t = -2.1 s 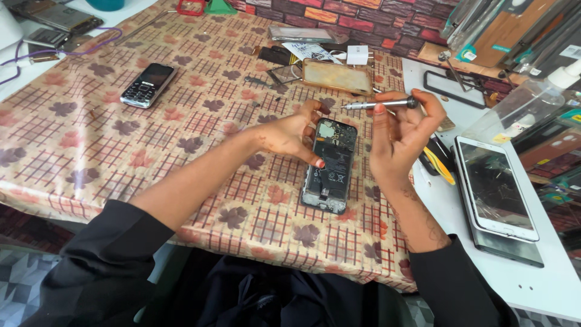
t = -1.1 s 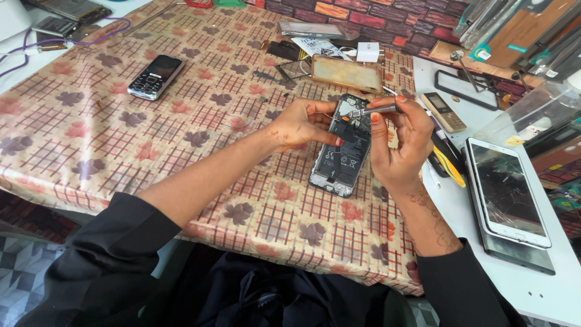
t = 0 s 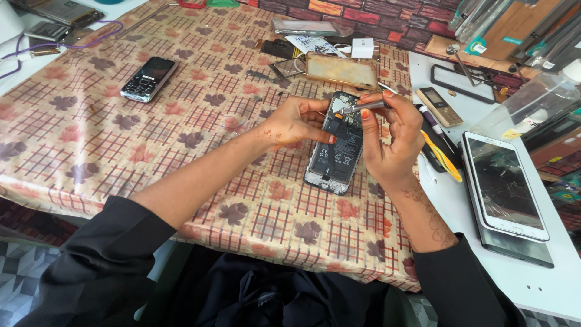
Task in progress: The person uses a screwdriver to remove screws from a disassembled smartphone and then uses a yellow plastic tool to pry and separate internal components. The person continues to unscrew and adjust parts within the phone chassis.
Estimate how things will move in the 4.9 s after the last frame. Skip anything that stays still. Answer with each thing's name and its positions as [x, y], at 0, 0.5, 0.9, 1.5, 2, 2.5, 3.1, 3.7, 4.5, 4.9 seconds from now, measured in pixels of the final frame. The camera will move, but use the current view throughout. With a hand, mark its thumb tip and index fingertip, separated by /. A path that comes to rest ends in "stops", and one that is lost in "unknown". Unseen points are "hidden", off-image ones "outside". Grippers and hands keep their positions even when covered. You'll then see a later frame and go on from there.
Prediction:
disassembled smartphone with exposed battery: [337, 143] [337, 143] [337, 144] [337, 144] [337, 143] [335, 144] [326, 160] [327, 169] stops
silver precision screwdriver: [365, 106] [365, 106] [365, 106] [364, 106] [365, 107] [361, 108] [331, 111] [327, 113] stops
left hand: [330, 142]/[344, 108] [331, 142]/[344, 108] [331, 142]/[344, 108] [331, 142]/[344, 109] [331, 142]/[344, 109] [330, 143]/[343, 114] [318, 157]/[310, 138] [287, 124]/[292, 110] [299, 133]/[309, 125] [307, 144]/[307, 135]
right hand: [366, 112]/[388, 94] [366, 112]/[388, 94] [366, 113]/[388, 94] [366, 112]/[390, 95] [365, 113]/[387, 95] [362, 112]/[381, 95] [330, 121]/[346, 93] [319, 125]/[341, 91] [314, 126]/[335, 98] [316, 125]/[338, 96]

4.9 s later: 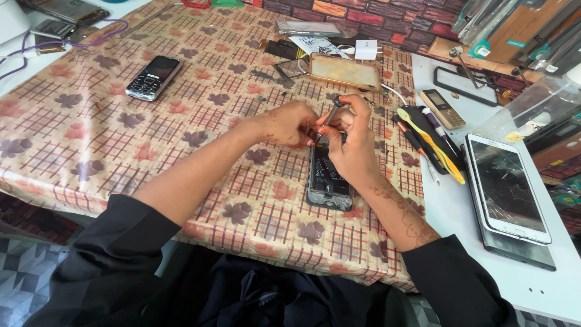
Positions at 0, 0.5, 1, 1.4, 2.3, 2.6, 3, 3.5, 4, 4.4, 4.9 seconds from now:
left hand: [310, 145]/[311, 136] [306, 141]/[310, 136] [309, 145]/[314, 138] [308, 145]/[310, 139] [308, 161]/[311, 142] stops

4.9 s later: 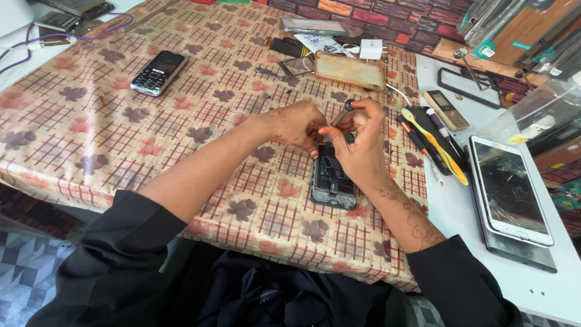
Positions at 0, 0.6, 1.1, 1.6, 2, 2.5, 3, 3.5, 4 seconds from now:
silver precision screwdriver: [337, 120] [356, 113] [355, 122] [362, 126] [355, 129] [353, 123] [348, 125] [333, 117] [331, 109]
left hand: [313, 160]/[315, 139] [315, 160]/[312, 147] [303, 120]/[306, 117] [319, 143]/[317, 136] [320, 145]/[322, 127] [320, 141]/[323, 129] [319, 140]/[322, 128] [317, 141]/[318, 129] [314, 144]/[315, 131]
right hand: [325, 128]/[356, 103] [341, 119]/[380, 96] [350, 118]/[365, 106] [356, 118]/[370, 105] [347, 123]/[359, 110] [350, 118]/[365, 107] [343, 121]/[359, 108] [324, 122]/[348, 93] [322, 120]/[342, 89]

